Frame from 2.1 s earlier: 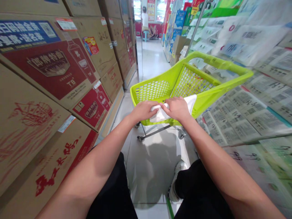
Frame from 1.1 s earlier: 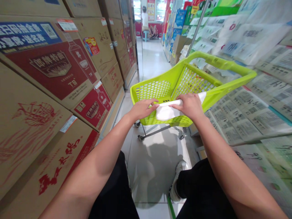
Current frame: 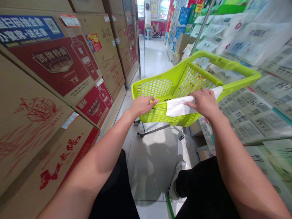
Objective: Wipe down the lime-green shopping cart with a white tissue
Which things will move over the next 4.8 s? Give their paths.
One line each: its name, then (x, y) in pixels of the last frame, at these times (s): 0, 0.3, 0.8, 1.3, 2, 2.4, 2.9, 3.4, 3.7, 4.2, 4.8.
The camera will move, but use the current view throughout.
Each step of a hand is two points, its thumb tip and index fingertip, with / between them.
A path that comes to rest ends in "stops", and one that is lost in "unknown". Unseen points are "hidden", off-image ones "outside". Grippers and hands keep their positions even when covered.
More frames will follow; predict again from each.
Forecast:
white tissue: (191, 103) (175, 108) (192, 103) (177, 106) (182, 106) (188, 103) (187, 106) (197, 104) (186, 106) (185, 106) (181, 107)
left hand: (158, 99)/(154, 102) (158, 98)/(158, 99) (158, 97)/(156, 101) (156, 93)/(156, 101) (165, 102)/(159, 105) (161, 110)/(154, 109) (154, 112)/(150, 109) (154, 112)/(150, 110) (152, 113)/(149, 110) (151, 113)/(149, 111) (154, 113)/(151, 109)
right hand: (184, 103)/(189, 98) (165, 111)/(170, 102) (189, 95)/(189, 97) (175, 103)/(177, 101) (170, 104)/(172, 103) (172, 105)/(173, 101) (169, 106)/(171, 102) (177, 102)/(177, 101) (170, 105)/(171, 103) (169, 109)/(172, 103) (163, 109)/(167, 104)

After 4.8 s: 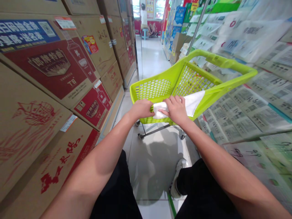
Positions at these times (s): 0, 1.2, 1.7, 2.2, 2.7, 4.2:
white tissue: (180, 106) (180, 104) (192, 102) (180, 106) (177, 106) (176, 106)
left hand: (153, 113)/(150, 109) (148, 111)/(146, 109) (150, 112)/(147, 108) (150, 112)/(147, 109) (152, 112)/(149, 110) (158, 104)/(156, 106)
right hand: (161, 109)/(166, 103) (166, 107)/(167, 101) (171, 106)/(174, 99) (168, 106)/(168, 101) (160, 111)/(161, 101) (172, 103)/(172, 98)

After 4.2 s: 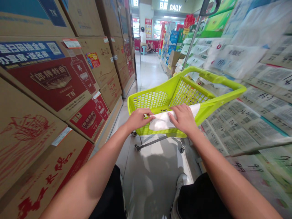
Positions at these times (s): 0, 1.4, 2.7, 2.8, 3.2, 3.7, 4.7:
white tissue: (172, 119) (172, 118) (167, 120) (171, 119) (170, 117) (167, 118) (175, 115)
left hand: (155, 117)/(153, 118) (155, 123)/(152, 121) (154, 118)/(155, 115) stops
right hand: (168, 115)/(169, 111) (163, 117)/(167, 114) (163, 119)/(164, 114) (169, 115)/(170, 113) (164, 119)/(166, 112) (161, 121)/(163, 110) (173, 112)/(173, 109)

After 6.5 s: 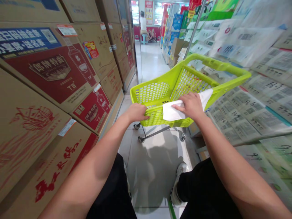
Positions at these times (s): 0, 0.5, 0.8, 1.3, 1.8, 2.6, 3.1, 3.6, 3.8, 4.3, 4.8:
white tissue: (186, 106) (195, 102) (182, 107) (199, 100) (193, 102) (196, 100) (186, 104) (179, 106) (175, 109) (177, 108) (180, 108)
left hand: (148, 117)/(142, 114) (146, 116)/(144, 113) (148, 117)/(143, 114) (148, 117)/(143, 115) (148, 118)/(145, 117) (149, 118)/(146, 116) (148, 118)/(146, 116) (149, 118)/(147, 116) (150, 118)/(147, 116) (149, 119)/(148, 117) (152, 123)/(151, 120)
right hand: (171, 107)/(178, 103) (184, 100)/(185, 97) (170, 111)/(170, 100) (184, 102)/(186, 93) (183, 102)/(184, 95) (183, 103)/(187, 90) (178, 106)/(180, 95) (171, 105)/(173, 102) (165, 107)/(169, 105) (167, 108)/(168, 105) (173, 102)/(175, 106)

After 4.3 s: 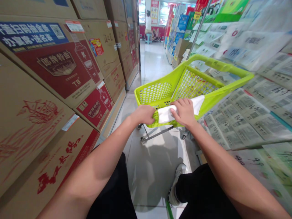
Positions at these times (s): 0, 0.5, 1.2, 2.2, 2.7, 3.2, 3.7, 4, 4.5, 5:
lime-green shopping cart: (177, 91) (176, 92) (166, 95) (155, 92) (154, 92) (157, 91) (159, 91) stops
white tissue: (180, 109) (184, 109) (182, 111) (170, 110) (155, 119) (163, 116) (165, 117) (161, 119) (165, 120) (160, 120)
left hand: (152, 118)/(150, 116) (154, 122)/(154, 120) (148, 123)/(149, 120) (161, 113)/(157, 115) (142, 102)/(142, 97) (146, 104)/(145, 94) (147, 105)/(148, 94) (144, 103)/(146, 94) (149, 106)/(147, 96) (142, 105)/(140, 95)
right hand: (171, 109)/(171, 105) (176, 103)/(178, 106) (181, 103)/(177, 103) (162, 115)/(160, 113) (161, 119)/(161, 107) (150, 117)/(155, 115) (151, 118)/(158, 117) (149, 117)/(155, 116) (152, 119)/(158, 118) (154, 121)/(159, 121)

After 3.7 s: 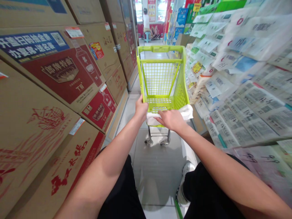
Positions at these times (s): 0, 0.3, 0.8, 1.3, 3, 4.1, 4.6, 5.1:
lime-green shopping cart: (161, 90) (162, 89) (164, 90) (163, 91) hidden (166, 122) (168, 120) (170, 123)
white tissue: (169, 116) (165, 118) (170, 120) (164, 120) (171, 169) (150, 126) (154, 138) (159, 152)
left hand: (150, 105)/(150, 94) (147, 103)/(148, 93) (152, 106)/(149, 95) (145, 106)/(142, 96) unknown
right hand: (155, 118)/(162, 116) (153, 117)/(159, 116) (156, 118)/(162, 117) (158, 121)/(163, 120) (163, 163)/(174, 171) (145, 138)/(145, 129) unknown

